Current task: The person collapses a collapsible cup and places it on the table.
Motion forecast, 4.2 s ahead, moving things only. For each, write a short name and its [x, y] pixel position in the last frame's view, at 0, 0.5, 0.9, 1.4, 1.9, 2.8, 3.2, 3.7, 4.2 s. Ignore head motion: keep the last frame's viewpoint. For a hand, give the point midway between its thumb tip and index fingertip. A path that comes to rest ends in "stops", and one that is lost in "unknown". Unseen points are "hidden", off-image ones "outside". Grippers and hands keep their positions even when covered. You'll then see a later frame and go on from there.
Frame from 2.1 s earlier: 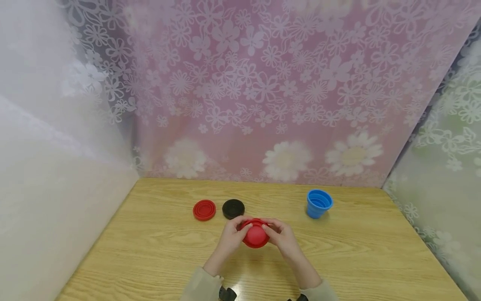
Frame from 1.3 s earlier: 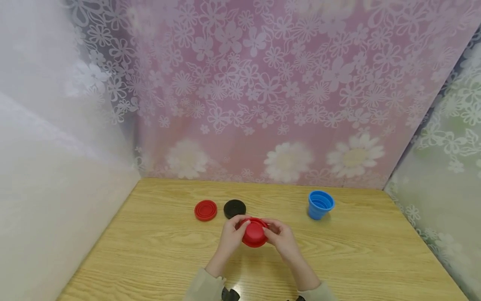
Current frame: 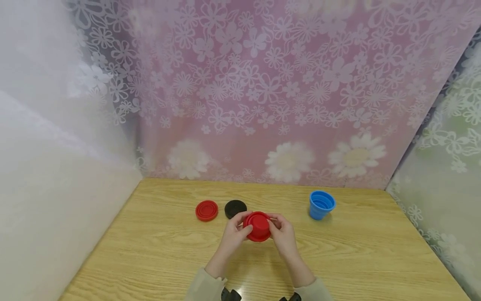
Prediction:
red collapsible cup: [259, 227] [256, 223] [254, 219] [254, 220] [255, 220] [252, 218] [248, 213] [252, 214] [255, 216]
left hand: [258, 218] [255, 215] [253, 213] [252, 212] [253, 211] [251, 212] [245, 211] stops
right hand: [270, 216] [269, 215] [266, 212] [265, 211] [266, 212] [264, 213] [259, 214] [264, 214] [267, 214]

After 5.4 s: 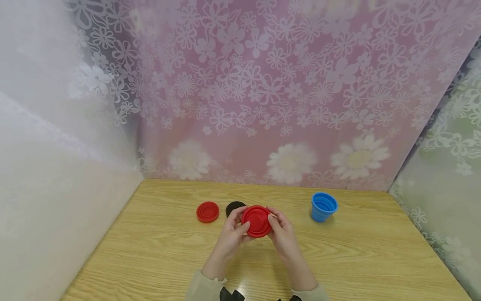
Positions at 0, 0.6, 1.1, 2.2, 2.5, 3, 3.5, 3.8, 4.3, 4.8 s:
red collapsible cup: [257, 222] [257, 230] [256, 235] [254, 237] [254, 238] [254, 239] [251, 237] [252, 237] [252, 237] [261, 225]
left hand: [255, 214] [255, 217] [257, 223] [261, 222] [260, 222] [260, 223] [257, 220] stops
right hand: [272, 212] [266, 215] [263, 221] [262, 222] [261, 222] [260, 224] [258, 224] [259, 223] [259, 223] [272, 214]

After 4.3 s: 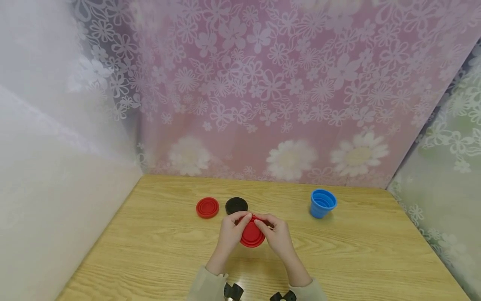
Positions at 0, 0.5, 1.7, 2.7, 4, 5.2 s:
red collapsible cup: [253, 232] [261, 221] [258, 213] [259, 214] [261, 220] [275, 206]
left hand: [257, 214] [255, 214] [251, 211] [251, 212] [254, 215] [270, 206]
right hand: [259, 219] [272, 210] [274, 211] [276, 212] [277, 217] [290, 203]

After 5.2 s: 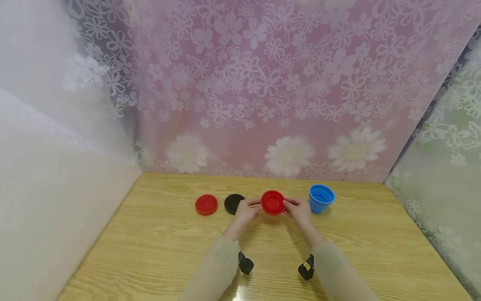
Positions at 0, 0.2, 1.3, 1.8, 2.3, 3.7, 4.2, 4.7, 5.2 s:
left hand: [268, 202] [269, 202] [267, 203] [267, 204] [267, 203] [284, 215] [296, 212] [307, 205] [312, 200]
right hand: [288, 199] [288, 198] [286, 201] [286, 202] [286, 203] [308, 214] [331, 217] [341, 205] [338, 197]

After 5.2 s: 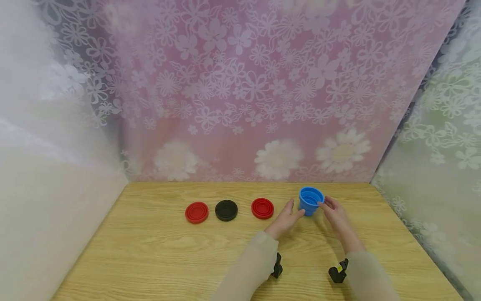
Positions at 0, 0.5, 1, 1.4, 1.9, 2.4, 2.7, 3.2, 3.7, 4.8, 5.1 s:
blue collapsible cup: [310, 201] [310, 202] [309, 204] [298, 208] [282, 211] [267, 215] [261, 220] [257, 222] [251, 220] [250, 233] [249, 235]
left hand: [302, 203] [307, 202] [305, 203] [292, 202] [274, 201] [263, 202] [259, 204] [251, 212] [247, 206] [253, 217] [251, 219]
right hand: [327, 198] [324, 200] [323, 205] [312, 208] [296, 205] [282, 205] [278, 206] [271, 211] [261, 207] [256, 217] [256, 218]

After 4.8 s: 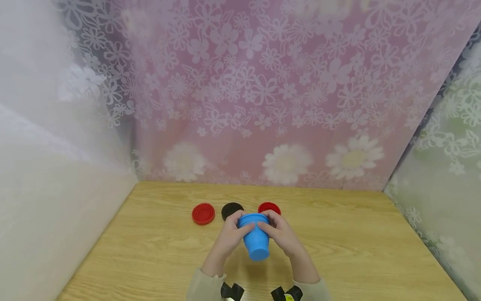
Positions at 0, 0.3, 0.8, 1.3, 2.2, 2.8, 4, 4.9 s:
blue collapsible cup: [256, 237] [255, 239] [254, 238] [253, 236] [257, 223] [250, 220] [256, 220] [258, 222]
left hand: [259, 221] [258, 222] [257, 223] [257, 219] [252, 214] [245, 209] [251, 213] [250, 215]
right hand: [262, 221] [262, 222] [261, 222] [261, 221] [269, 214] [265, 215] [271, 213] [273, 211]

